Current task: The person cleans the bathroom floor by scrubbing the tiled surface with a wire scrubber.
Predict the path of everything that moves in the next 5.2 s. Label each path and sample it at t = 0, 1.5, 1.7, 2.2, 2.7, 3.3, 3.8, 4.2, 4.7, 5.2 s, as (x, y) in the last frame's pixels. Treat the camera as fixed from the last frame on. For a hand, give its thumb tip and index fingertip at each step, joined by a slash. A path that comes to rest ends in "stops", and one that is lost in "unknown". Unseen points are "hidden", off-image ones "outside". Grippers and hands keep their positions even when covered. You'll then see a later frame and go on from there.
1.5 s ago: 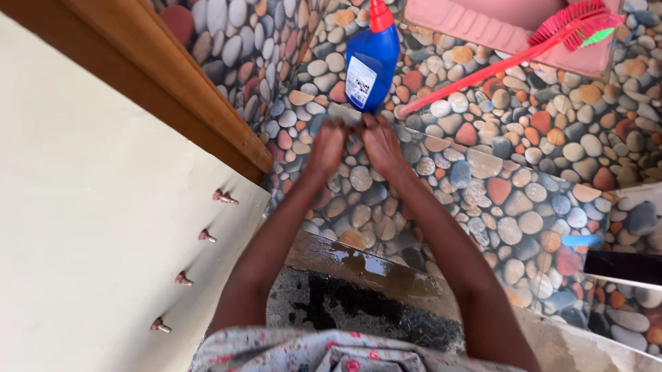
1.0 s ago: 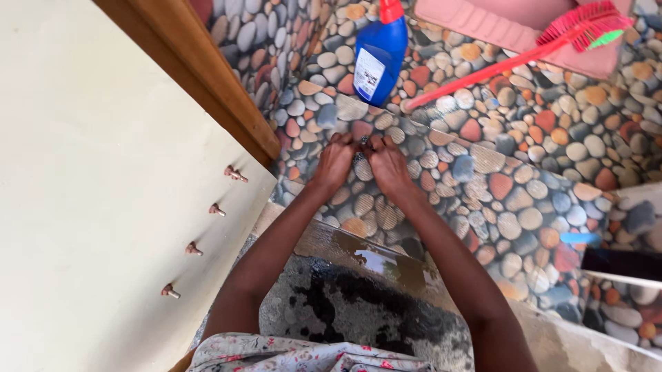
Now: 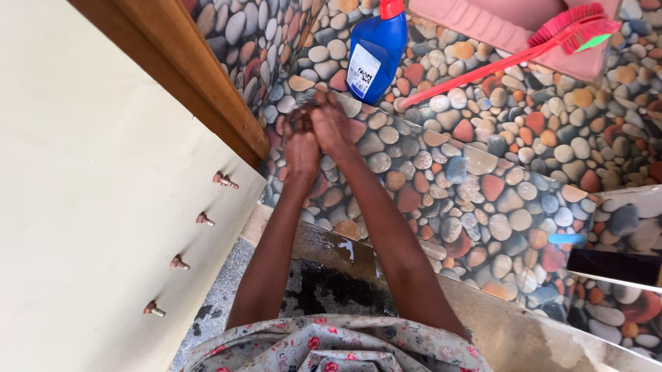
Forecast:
steel wire scrubber: (307, 106) (392, 147) (390, 174) (393, 172) (398, 167) (398, 207) (411, 245) (408, 238) (435, 174) (464, 163)
left hand: (308, 132)/(302, 110) (382, 171)/(386, 150) (379, 191)/(383, 169) (385, 194)/(387, 171) (381, 181)/(391, 165) (386, 216)/(393, 206) (395, 260)/(398, 248) (399, 257)/(401, 241) (427, 194)/(429, 177) (456, 175)/(461, 164)
right hand: (313, 117)/(310, 109) (398, 158)/(394, 152) (398, 175)/(392, 168) (406, 176)/(394, 170) (411, 171)/(404, 167) (412, 217)/(404, 208) (425, 254)/(413, 235) (421, 252)/(410, 238) (437, 184)/(434, 175) (470, 170)/(466, 162)

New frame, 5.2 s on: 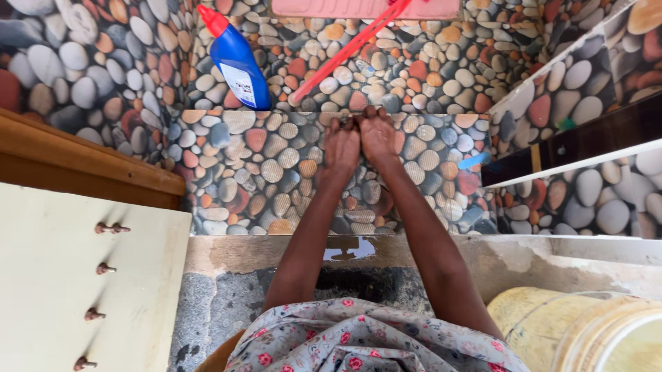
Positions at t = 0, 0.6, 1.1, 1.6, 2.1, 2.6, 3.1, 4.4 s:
steel wire scrubber: (355, 121) (360, 118) (351, 140) (375, 132) (374, 122) (373, 109) (374, 109) (403, 121)
left hand: (352, 134)/(353, 123) (351, 133)/(350, 125) (344, 150)/(345, 145) (361, 138)/(368, 133) (362, 128)/(365, 124) (363, 123)/(365, 119) (362, 121)/(365, 118) (396, 143)/(397, 136)
right hand: (360, 125)/(356, 119) (364, 125)/(361, 117) (363, 144)/(356, 139) (387, 133)/(377, 130) (386, 122)/(380, 119) (384, 120)/(380, 116) (395, 130)/(384, 119) (408, 132)/(404, 126)

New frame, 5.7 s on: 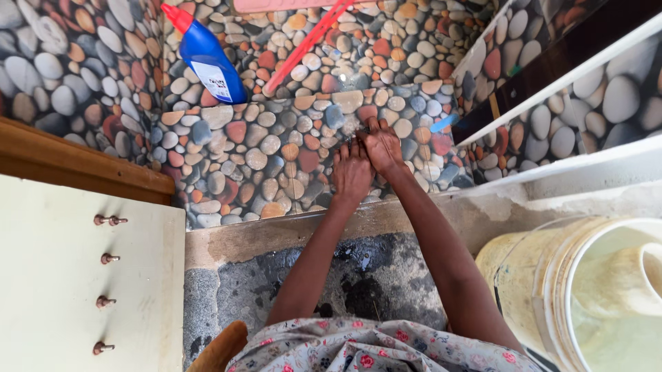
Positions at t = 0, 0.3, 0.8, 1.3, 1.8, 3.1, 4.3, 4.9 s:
steel wire scrubber: (361, 137) (360, 145) (357, 144) (373, 131) (403, 116) (397, 92) (411, 172) (412, 176)
left hand: (370, 162)/(359, 145) (368, 169)/(357, 148) (357, 164)/(353, 142) (372, 155)/(368, 131) (395, 138)/(392, 120) (381, 105)/(386, 105) (390, 144)/(399, 129) (400, 162)/(410, 143)
right hand: (365, 142)/(358, 132) (368, 149)/(359, 139) (370, 146)/(358, 138) (381, 138)/(374, 128) (409, 120)/(401, 114) (405, 98)/(402, 94) (425, 160)/(417, 158) (426, 181)/(432, 172)

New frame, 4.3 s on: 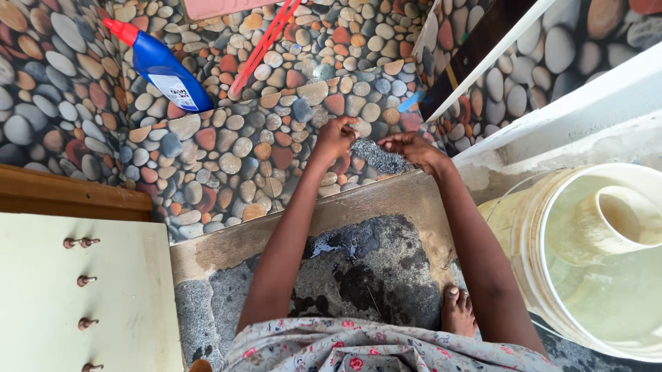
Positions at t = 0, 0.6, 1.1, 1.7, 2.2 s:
steel wire scrubber: (379, 157) (379, 161) (378, 159) (378, 127) (379, 113)
left hand: (353, 133)/(358, 117) (365, 149)/(370, 129) (365, 185)/(375, 167) (371, 153)/(371, 145) (378, 139)/(377, 124)
right hand: (388, 143)/(382, 142) (392, 162)/(396, 153) (392, 174)/(389, 159) (386, 137)/(381, 125) (381, 114)/(378, 106)

